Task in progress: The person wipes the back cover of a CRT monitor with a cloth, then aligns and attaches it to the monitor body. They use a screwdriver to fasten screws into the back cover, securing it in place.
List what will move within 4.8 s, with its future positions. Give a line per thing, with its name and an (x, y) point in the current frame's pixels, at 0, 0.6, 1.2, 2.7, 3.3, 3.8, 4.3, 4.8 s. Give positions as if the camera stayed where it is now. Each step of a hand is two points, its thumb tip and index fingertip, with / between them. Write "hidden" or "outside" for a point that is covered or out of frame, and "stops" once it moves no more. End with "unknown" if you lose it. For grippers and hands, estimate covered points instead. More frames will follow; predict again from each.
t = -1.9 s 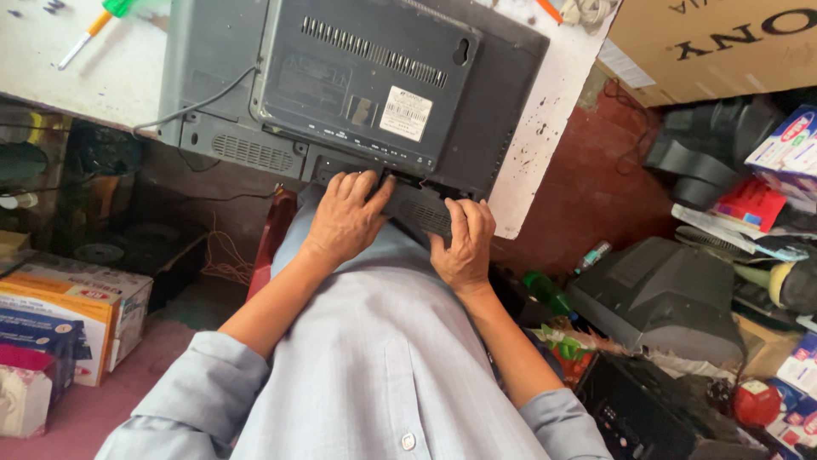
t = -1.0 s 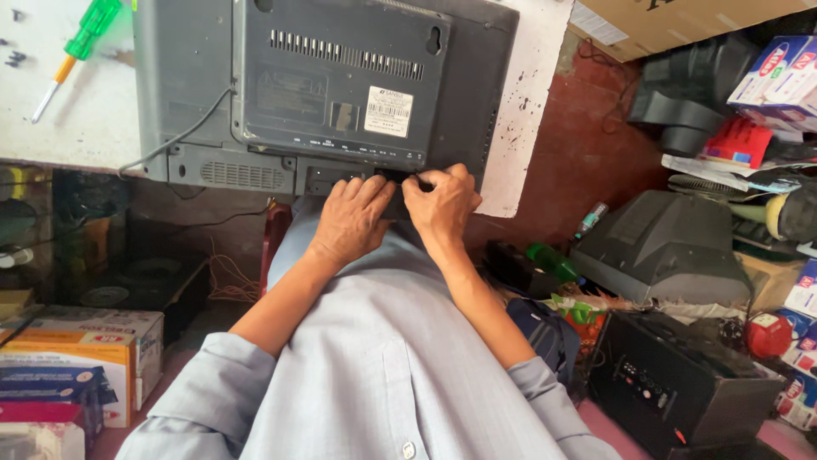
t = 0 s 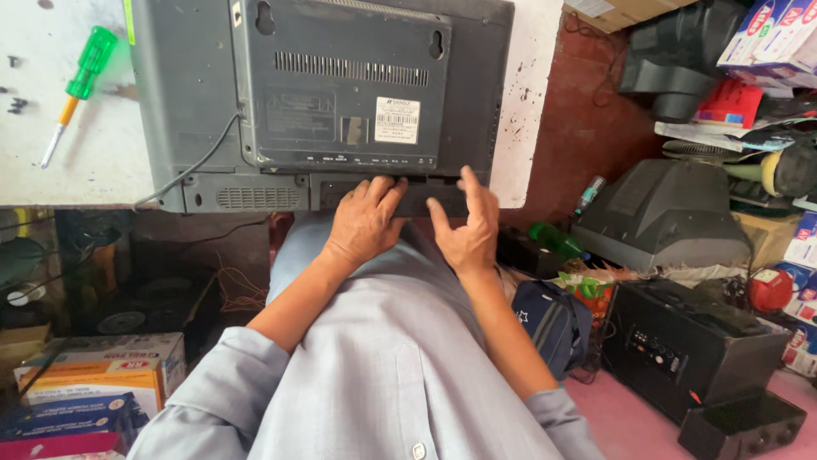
dark speaker grille panel: (421, 201) (434, 196) (439, 195) (413, 194) stops
vented monitor back cover: (347, 87) (347, 87) (347, 87) (347, 87) (350, 81) (343, 88) (334, 96) (331, 87)
left hand: (403, 220)/(403, 181) (399, 212)/(387, 178) (401, 212)/(397, 184) (359, 174)/(267, 97) (328, 122)/(230, 47) (270, 107)/(225, 72) (206, 115)/(184, 90) (308, 68)/outside
right hand: (426, 206)/(458, 171) (456, 212)/(466, 180) (458, 208)/(478, 187) (427, 176)/(454, 121) (409, 124)/(441, 86) (414, 106)/(439, 92) (418, 106)/(432, 98) (406, 107)/(434, 90)

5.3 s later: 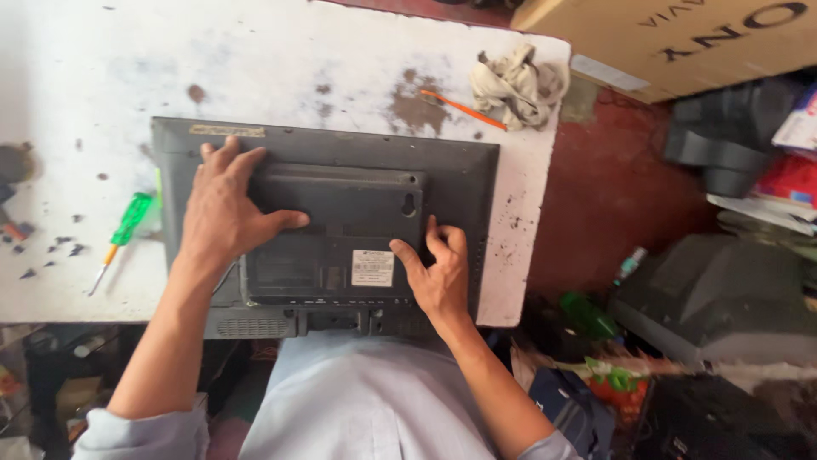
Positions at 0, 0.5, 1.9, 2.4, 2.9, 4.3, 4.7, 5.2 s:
vented monitor back cover: (334, 235) (336, 233) (338, 226) (338, 223) (344, 226) (349, 229) (351, 229) (360, 226)
left hand: (306, 223)/(256, 152) (330, 218)/(301, 161) (424, 214)/(398, 149) (423, 207)/(399, 145) unknown
right hand: (393, 245)/(432, 220) (392, 241)/(428, 217) (400, 300)/(429, 257) (412, 301)/(432, 254) (435, 291)/(438, 266) (411, 208)/(442, 162) (411, 208)/(435, 168) (324, 228)/(321, 211)

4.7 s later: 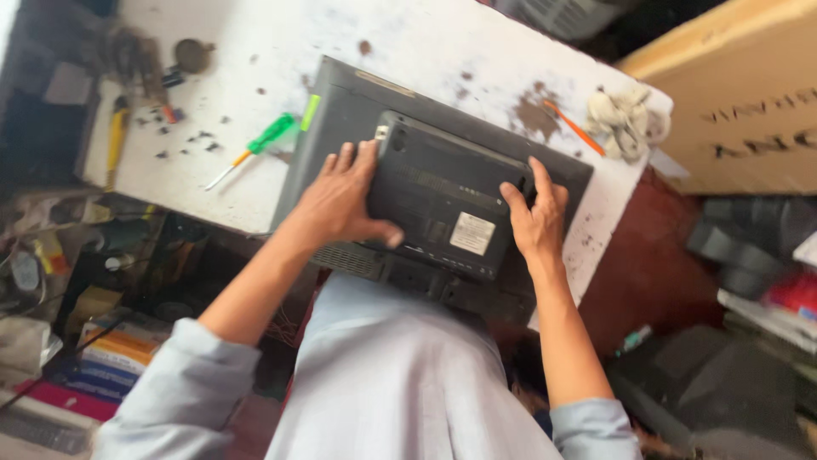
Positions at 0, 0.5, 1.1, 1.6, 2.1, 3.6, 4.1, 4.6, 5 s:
green-handled screwdriver: (250, 151) (250, 151) (323, 151) (525, 147) (592, 244) (611, 182) (603, 171) (611, 176) (581, 166)
vented monitor back cover: (447, 195) (463, 207) stops
small black screw: hidden hidden hidden hidden (492, 219) (587, 167) (597, 162) (562, 170) (538, 175)
left hand: (391, 236)/(367, 140) (286, 173)/(276, 153) (274, 188)/(268, 181) (231, 112)/(234, 109) (479, 216)/(487, 211) (553, 224)/(526, 159) (559, 221)/(531, 155) (542, 210)/(531, 156) (278, 196)/(269, 192)
right hand: (505, 190)/(534, 162) (448, 173)/(453, 157) (301, 133)/(311, 114) (544, 132)/(592, 107) (617, 248)/(691, 247) (619, 183)/(665, 165) (630, 172)/(661, 142) (639, 160)/(667, 174) (619, 155)/(645, 169)

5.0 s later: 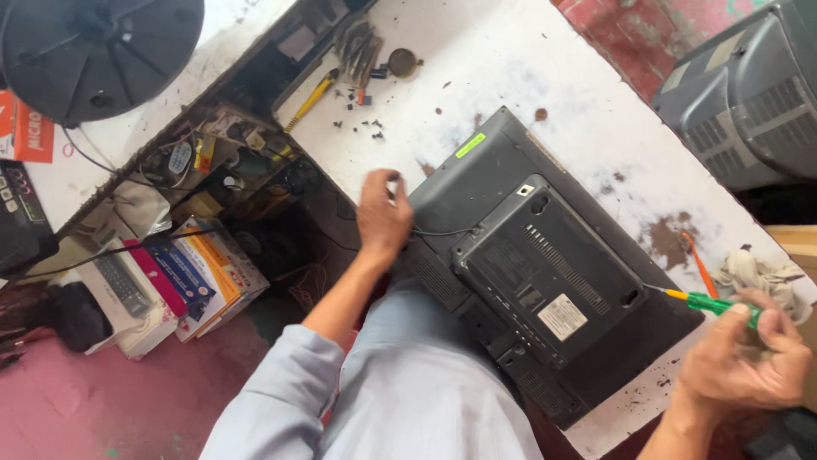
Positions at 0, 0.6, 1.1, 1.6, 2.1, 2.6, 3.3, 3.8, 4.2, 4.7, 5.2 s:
green-handled screwdriver: (692, 299) (709, 327) (712, 334) (724, 343) (725, 336) (731, 332) (725, 328) (720, 324) (728, 336) (713, 316) (699, 309)
small black screw: (643, 285) (659, 301) (674, 316) (686, 323) (688, 319) (689, 315) (690, 315) (678, 308) (677, 310) (671, 291) (662, 287)
left hand: (403, 185)/(399, 177) (362, 147)/(361, 145) (385, 165)/(386, 165) (481, 235)/(486, 235) (501, 252)/(507, 253) (506, 256)/(513, 257) (505, 259)/(513, 259) (500, 264)/(507, 259) (497, 265)/(504, 261) (482, 256)/(488, 251) (475, 270)/(483, 269)
right hand: (740, 308)/(762, 336) (770, 343)/(777, 368) (748, 339)/(771, 366) (762, 342)/(781, 383) (766, 337)/(781, 368) (767, 342)/(783, 369) (762, 325)/(777, 360) (764, 324)/(773, 360) (783, 333)/(792, 369) (744, 319)/(774, 350) (727, 338)/(720, 316)

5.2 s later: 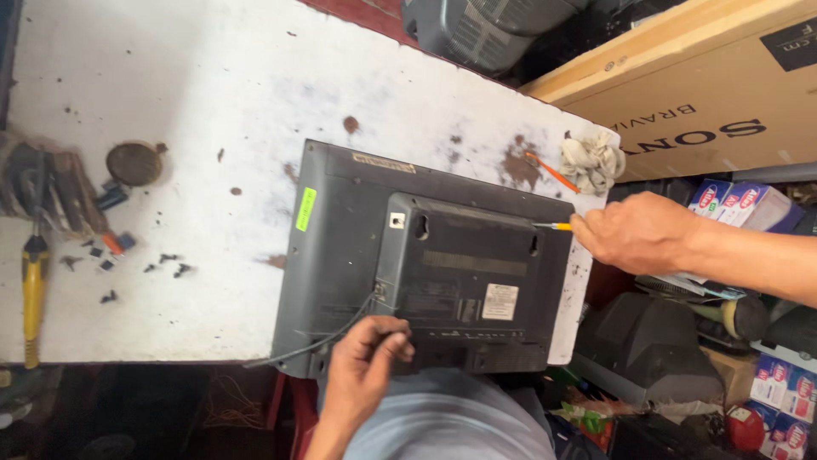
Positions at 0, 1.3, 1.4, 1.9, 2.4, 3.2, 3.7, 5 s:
green-handled screwdriver: (568, 227) (493, 308) (496, 309) (490, 307) (514, 277) (456, 221) (458, 215) (444, 216)
small black screw: hidden (415, 279) (417, 282) (422, 283) (432, 265) (415, 222) (418, 224) (408, 228)
left hand: (395, 336)/(401, 328) (405, 276)/(411, 271) (408, 278)/(413, 273) (414, 277)/(421, 276) (424, 265)/(428, 255) (315, 305)/(314, 292) (239, 323)/(231, 318) (89, 329)/(86, 334)
right hand: (599, 241)/(583, 224) (507, 329)/(498, 303) (508, 327)/(499, 302) (514, 329)/(496, 308) (528, 281)/(567, 246) (456, 224)/(483, 201) (468, 209)/(489, 178) (473, 201)/(499, 207)

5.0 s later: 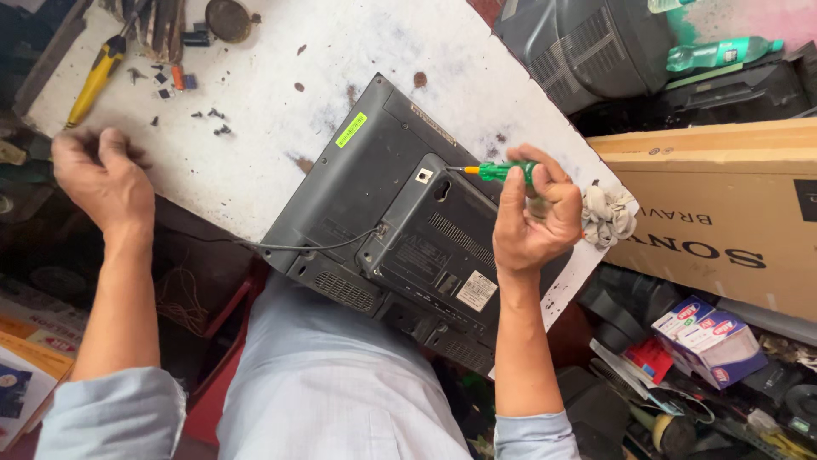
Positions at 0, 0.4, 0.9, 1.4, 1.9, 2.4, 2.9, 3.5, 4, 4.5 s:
green-handled screwdriver: (485, 171) (491, 181) (495, 174) (495, 177) (503, 177) (492, 172) (493, 178) (485, 172) (486, 164) (462, 155)
small black screw: (449, 169) (454, 172) (454, 176) (453, 183) (462, 178) (455, 181) (452, 181) (448, 177) (440, 163) (428, 149)
left hand: (113, 136)/(109, 138) (213, 194)/(218, 192) (252, 232)/(260, 229) (293, 257)/(302, 247) (294, 257)/(303, 248) (300, 254)/(308, 244) (277, 248)/(285, 239) (307, 241)/(315, 239) (306, 228)/(315, 227) (265, 236)/(271, 227)
right hand: (517, 168)/(537, 184) (518, 170)/(541, 196) (530, 164)/(557, 191) (530, 165)/(553, 191) (538, 156)/(557, 183) (522, 157)/(542, 180) (523, 153)/(544, 176) (513, 160)/(532, 183) (512, 149)/(537, 176) (490, 168)/(484, 151)

